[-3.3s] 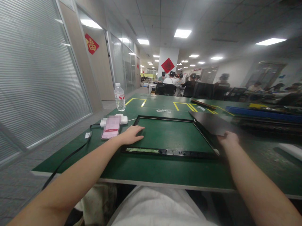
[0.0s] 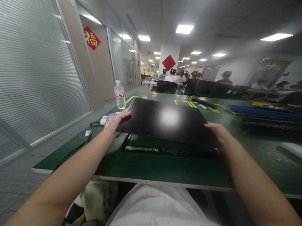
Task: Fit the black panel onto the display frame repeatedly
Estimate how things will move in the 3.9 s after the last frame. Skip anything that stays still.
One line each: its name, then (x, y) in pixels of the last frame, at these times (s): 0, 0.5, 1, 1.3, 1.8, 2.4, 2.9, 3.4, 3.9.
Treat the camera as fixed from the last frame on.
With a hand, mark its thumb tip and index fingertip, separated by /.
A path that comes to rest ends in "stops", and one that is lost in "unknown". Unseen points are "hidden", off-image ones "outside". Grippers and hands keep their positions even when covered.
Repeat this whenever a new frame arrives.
flat black rectangular panel: (167, 119) (162, 121) (162, 122) (162, 122) (163, 123) (161, 123) (167, 126) stops
left hand: (132, 113)/(136, 107) (133, 114)/(134, 108) (134, 115)/(131, 112) (134, 116)/(131, 112) (135, 117)/(131, 113) (133, 116)/(129, 113) (139, 122)/(134, 119) stops

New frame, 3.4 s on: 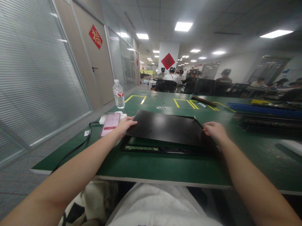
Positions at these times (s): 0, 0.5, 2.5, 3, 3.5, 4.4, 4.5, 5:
left hand: (140, 123)/(135, 120) (140, 123)/(135, 120) (137, 122)/(138, 119) (136, 124)/(137, 120) (140, 124)/(141, 120) stops

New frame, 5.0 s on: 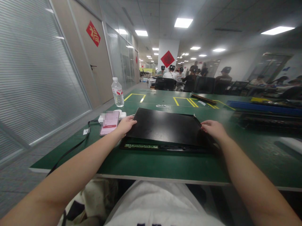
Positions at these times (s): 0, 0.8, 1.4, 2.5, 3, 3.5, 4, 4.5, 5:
left hand: (139, 122)/(139, 118) (138, 123)/(139, 119) (137, 122)/(136, 121) (140, 123)/(137, 119) (139, 128)/(136, 126) (139, 128)/(135, 127) (141, 130)/(140, 122) (135, 143)/(141, 127) (134, 144)/(144, 127)
right hand: (202, 126)/(200, 125) (205, 129)/(202, 127) (205, 134)/(200, 129) stops

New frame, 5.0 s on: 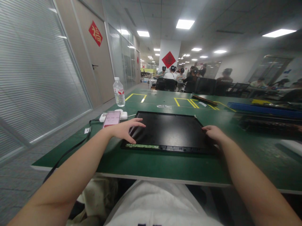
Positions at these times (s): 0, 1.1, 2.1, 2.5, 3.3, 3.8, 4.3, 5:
left hand: (135, 143)/(145, 127) (134, 127)/(136, 125) (132, 128)/(137, 125) (137, 128)/(138, 123) (143, 143)/(148, 129) (143, 143)/(148, 130) (136, 126)/(137, 124) (135, 126)/(138, 126)

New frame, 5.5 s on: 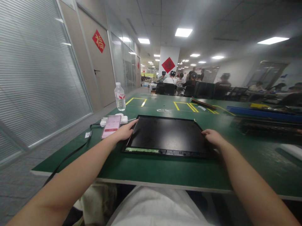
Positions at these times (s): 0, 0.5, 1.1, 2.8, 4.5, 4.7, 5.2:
flat black rectangular panel: (168, 132) (167, 130) (168, 131) (175, 120) (221, 125) stops
left hand: (133, 131)/(138, 120) (137, 124)/(136, 118) (141, 127)/(139, 122) (136, 118)/(137, 112) (144, 137)/(144, 132) stops
right hand: (206, 138)/(200, 134) (207, 137)/(201, 134) (206, 137)/(201, 135) (213, 120)/(211, 119) (240, 129)/(247, 128) (237, 131)/(244, 131) (229, 134)/(234, 132)

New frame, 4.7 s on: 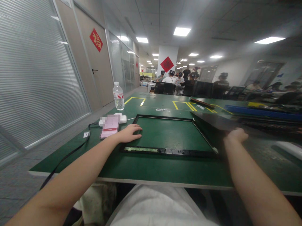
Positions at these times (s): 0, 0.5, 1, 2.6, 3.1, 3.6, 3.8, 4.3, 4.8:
flat black rectangular panel: (219, 124) (218, 124) (219, 124) (209, 117) (179, 118) (163, 119) (160, 119) (164, 124) (164, 126)
left hand: (143, 137)/(144, 132) (143, 137)/(143, 131) (143, 136)/(143, 131) (141, 127)/(141, 122) (133, 116)/(137, 117) (130, 115)/(132, 111) (128, 114)/(132, 109) (135, 120)/(137, 114) (136, 123)/(136, 117)
right hand: (234, 129)/(241, 129) (227, 132)/(232, 131) (224, 132)/(227, 127) (221, 121)/(224, 119) (216, 119)/(214, 115) (201, 128)/(199, 125) (200, 128)/(197, 126) (206, 124)/(204, 124) (206, 124)/(204, 123)

